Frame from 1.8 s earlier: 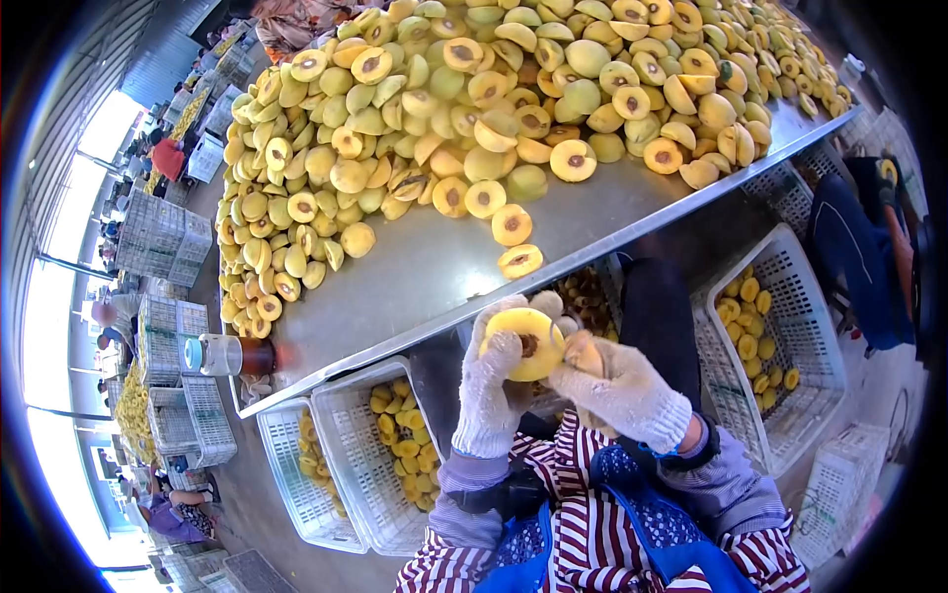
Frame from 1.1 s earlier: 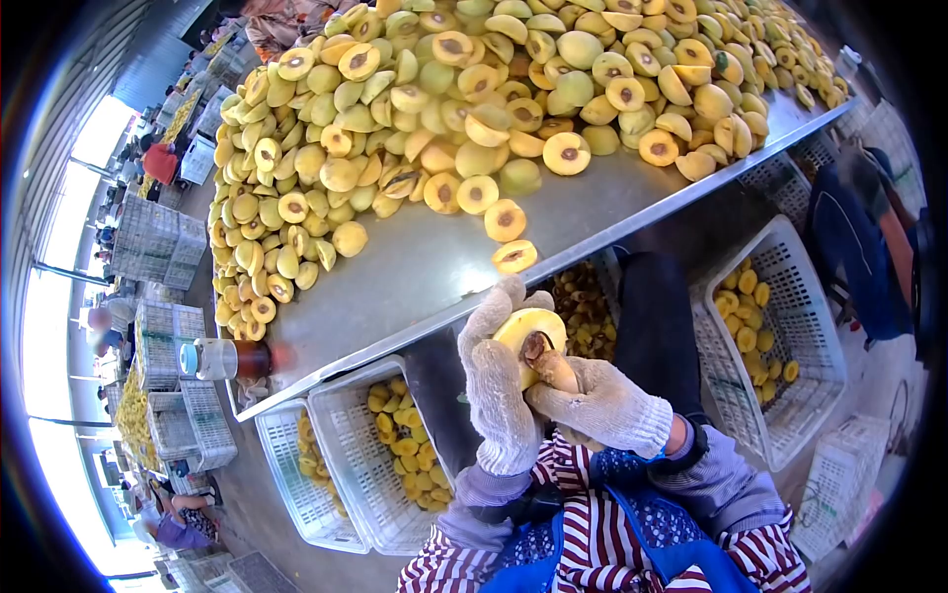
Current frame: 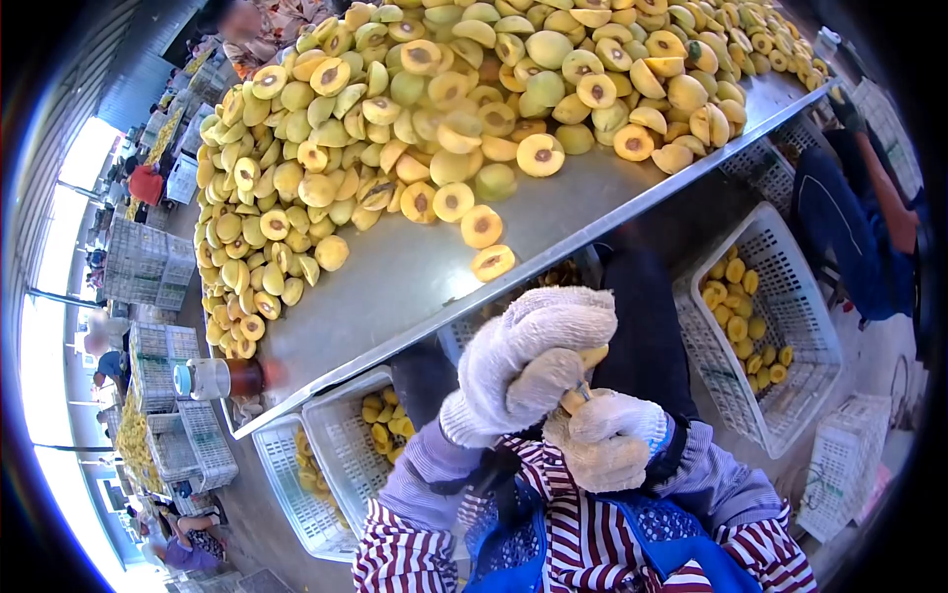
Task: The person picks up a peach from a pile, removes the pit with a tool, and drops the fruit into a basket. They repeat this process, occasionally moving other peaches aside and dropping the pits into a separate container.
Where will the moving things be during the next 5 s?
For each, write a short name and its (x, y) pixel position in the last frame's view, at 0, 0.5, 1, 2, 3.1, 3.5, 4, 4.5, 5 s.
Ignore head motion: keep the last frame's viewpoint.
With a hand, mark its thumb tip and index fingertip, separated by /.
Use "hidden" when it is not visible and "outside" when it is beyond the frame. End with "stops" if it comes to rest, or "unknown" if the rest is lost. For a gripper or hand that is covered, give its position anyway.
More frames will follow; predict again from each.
wooden-handled pitting tool: (573, 400) (554, 385) (541, 400) (653, 250) (629, 282) (627, 277) (624, 277) (584, 278) (513, 389)
yellow peach half: (588, 356) (557, 350) (493, 357) hidden hidden hidden hidden hidden hidden
yellow peach half: hidden hidden hidden hidden hidden hidden (445, 221) (519, 340) (442, 372)
large yellow peach half: (539, 154) (539, 154) (539, 154) (539, 154) (539, 154) (529, 185) (517, 220) stops
left hand: (581, 367)/(597, 325) (490, 316)/(556, 294) (444, 321)/(493, 305) (480, 184)/(470, 137) (554, 141)/(529, 97) (529, 162)/(515, 157) (456, 219)/(453, 191) (525, 348)/(497, 282) (392, 373)/(423, 326)
right hand: (579, 403)/(595, 437) (563, 408)/(543, 436) (540, 438)/(542, 452) (639, 281)/(655, 308) (614, 302)/(622, 323) (614, 299)/(629, 322) (614, 288)/(613, 313) (564, 299)/(546, 289) (496, 425)/(506, 398)

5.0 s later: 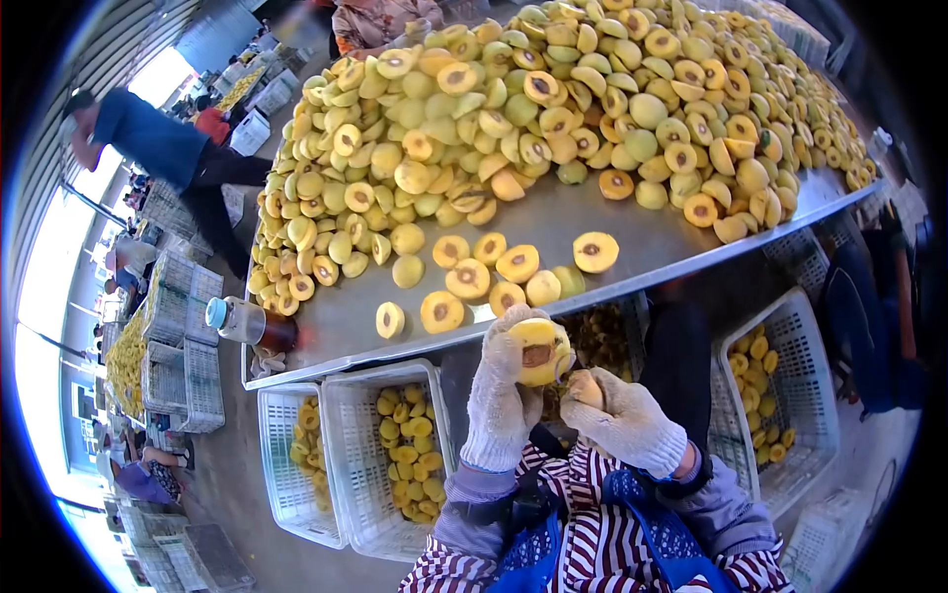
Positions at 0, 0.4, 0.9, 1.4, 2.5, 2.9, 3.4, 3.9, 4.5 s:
wooden-handled pitting tool: (582, 385) (608, 359) (572, 381) (580, 384) (608, 412) (582, 417) (548, 381) (551, 374) (564, 370)
yellow peach half: (538, 351) (582, 352) (578, 347) (556, 357) (620, 356) (575, 350) hidden hidden hidden
yellow peach half: (441, 311) (441, 311) (441, 311) (441, 311) (441, 311) (441, 311) (441, 311) (500, 318) (552, 331)
small yellow-green peach half: (390, 319) (390, 319) (390, 319) (390, 319) (390, 319) (390, 319) (389, 315) (436, 299) (436, 299)
left hand: (500, 339)/(525, 311) (565, 354)/(573, 330) (558, 337)/(558, 309) (517, 340)/(544, 314) (626, 373)/(624, 337) (542, 304)/(585, 308) (447, 314)/(418, 298) (510, 315)/(492, 287) (527, 329)/(536, 299)
right hand: (564, 413)/(570, 394) (589, 369)/(605, 342) (559, 412)/(553, 377) (560, 403)/(570, 384) (612, 436)/(597, 456) (588, 447)/(568, 462) (530, 402)/(536, 407) (537, 395)/(555, 386) (543, 391)/(550, 380)

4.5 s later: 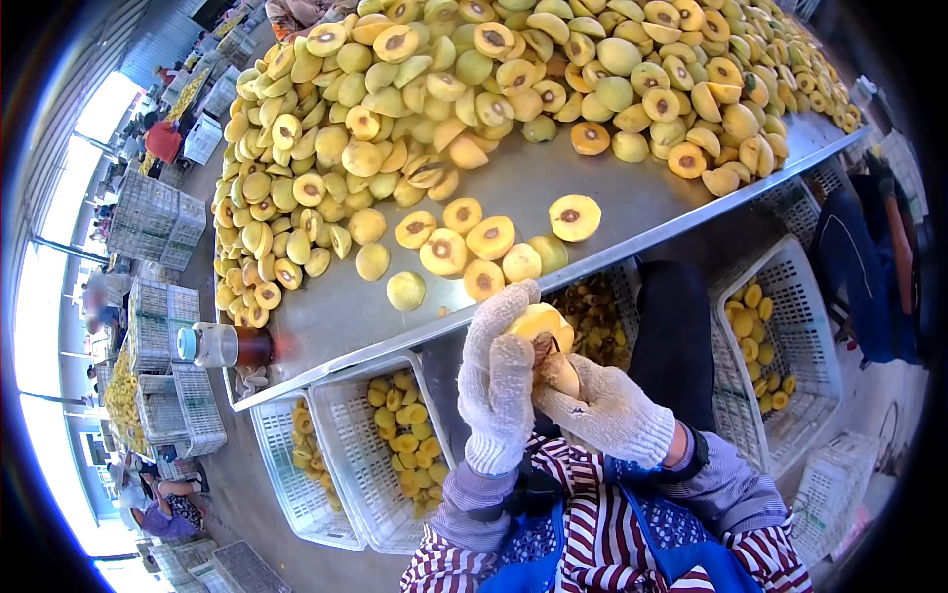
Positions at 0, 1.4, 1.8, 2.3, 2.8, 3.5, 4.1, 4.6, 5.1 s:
wooden-handled pitting tool: (557, 371) (607, 386) (564, 377) (565, 362) (581, 357) (586, 373) (557, 452) (579, 378) (593, 324)
yellow peach half: (539, 335) (518, 329) hidden hidden hidden hidden hidden hidden hidden
yellow peach half: (483, 279) (483, 279) (483, 279) (492, 269) (583, 326) (573, 343) (567, 353) hidden hidden
yellow peach half: (490, 237) (490, 237) (490, 237) (490, 237) (490, 237) (490, 237) (490, 237) (490, 237) (550, 273)
left hand: (508, 342)/(515, 297) (466, 302)/(493, 281) (471, 301)/(447, 289) (485, 255)/(479, 253) (565, 334)/(541, 272) (516, 322)/(561, 284) (521, 290)/(587, 308) (508, 237)/(468, 215) (554, 254)/(538, 229)
right hand: (536, 401)/(542, 381) (609, 418)/(581, 423) (558, 409)/(552, 416) (562, 387)/(540, 368) (575, 380)/(554, 359) (570, 401)/(583, 386) (565, 498)/(570, 505) (573, 409)/(578, 419) (576, 346)/(575, 354)

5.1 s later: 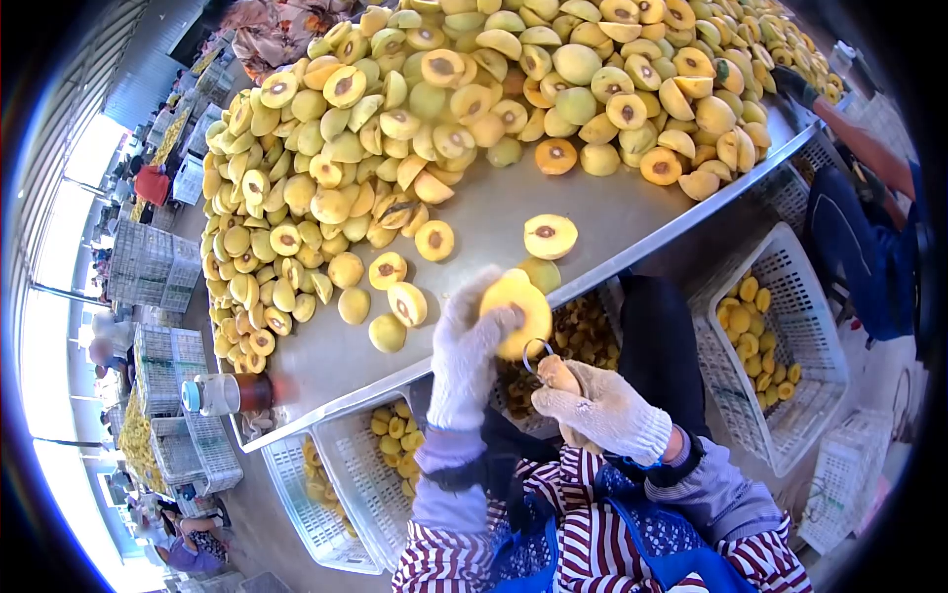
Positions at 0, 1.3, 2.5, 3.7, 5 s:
wooden-handled pitting tool: (554, 372) (588, 399) (575, 430) (539, 411) (554, 411)
yellow peach half: (515, 314) (565, 368) (577, 383) hidden hidden
yellow peach half: (407, 304) (407, 304) (407, 304) (521, 351) (515, 414)
left hand: (508, 305)/(496, 274) (554, 352)/(558, 317) (517, 346)/(585, 329) (549, 351)/(498, 320) (476, 404)/(490, 350)
right hand: (535, 398)/(540, 400) (566, 422)/(588, 453) (574, 435)/(564, 468) (520, 432)/(537, 414) (531, 441)/(545, 412)

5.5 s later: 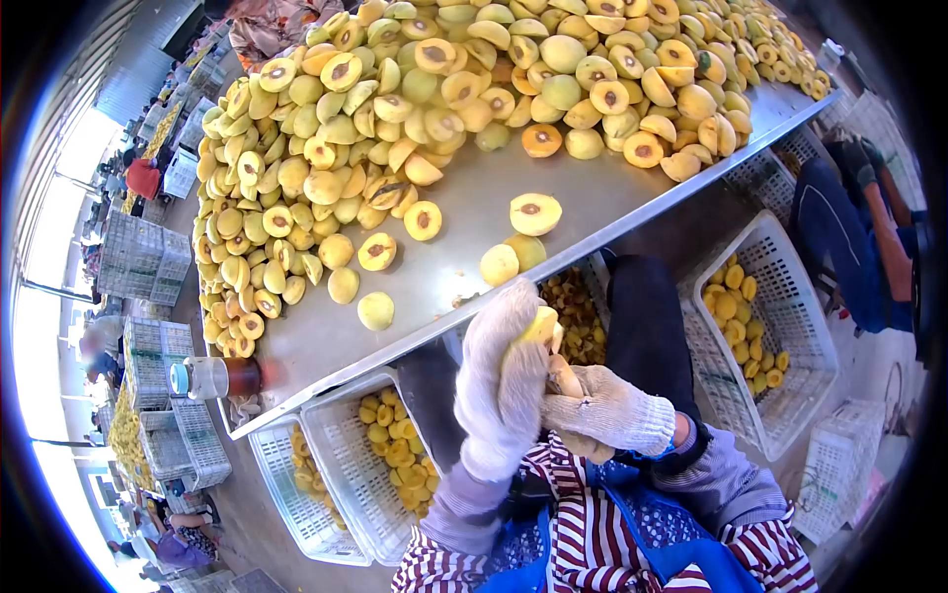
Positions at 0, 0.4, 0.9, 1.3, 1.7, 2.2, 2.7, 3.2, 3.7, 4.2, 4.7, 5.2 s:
wooden-handled pitting tool: (564, 377) (572, 382) (577, 393) (561, 403) (565, 363) (562, 342) (593, 300) (576, 340) (615, 294) (606, 299) (571, 364) (559, 376)
yellow peach half: (539, 331) (550, 337) (590, 337) (557, 340) (380, 393) hidden hidden hidden hidden hidden hidden hidden
large yellow peach half: (535, 213) (535, 213) (535, 213) (535, 213) (535, 213) (535, 213) (528, 225) (560, 293) (537, 326) (536, 354) (500, 335) (526, 350)
left hand: (530, 349)/(506, 295) (574, 336)/(557, 293) (581, 360)/(580, 297) (495, 302)/(553, 291) (350, 376)/(361, 361) (490, 238)/(456, 227) (525, 214)/(514, 195) (530, 272)/(539, 243) (556, 338)/(533, 296) (554, 355)/(503, 313) (468, 343)/(467, 291) (500, 360)/(493, 307)
right hand: (539, 407)/(548, 418) (548, 409)/(555, 432) (578, 410)/(578, 434) (573, 438)/(564, 453) (559, 398)/(551, 408) (550, 376)/(558, 389) (570, 324)/(572, 328) (554, 360)/(550, 354) (585, 313)/(596, 312) (574, 333)/(572, 316) (543, 400)/(555, 390) (538, 403)/(541, 368)

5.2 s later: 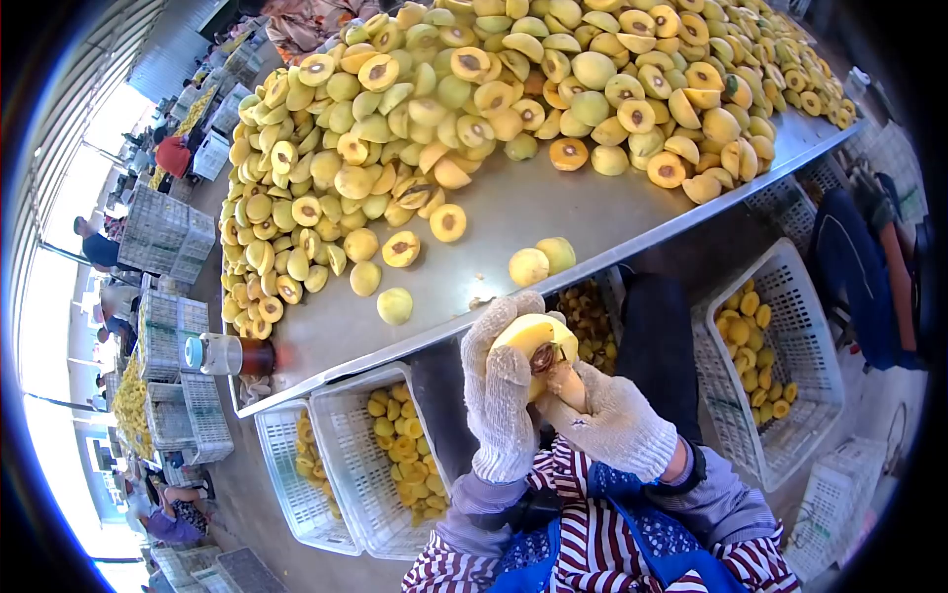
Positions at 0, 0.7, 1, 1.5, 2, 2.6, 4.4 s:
wooden-handled pitting tool: (564, 381) (584, 368) (601, 435) (499, 379) (500, 399) (509, 392) hidden
large yellow peach half: (533, 351) (543, 328) (513, 330) (472, 332) (422, 367) (449, 369) hidden
left hand: (508, 357)/(507, 308) (559, 337)/(533, 286) (563, 374)/(537, 322) (464, 323)/(460, 291) (382, 357)/(415, 310) (458, 377)/(438, 336) (397, 376)/(368, 353)
right hand: (542, 404)/(547, 372) (552, 402)/(565, 420) (560, 379)/(558, 389) (488, 399)/(510, 418) (480, 433)/(496, 435) (487, 424)/(495, 426) (502, 305)/(513, 318)

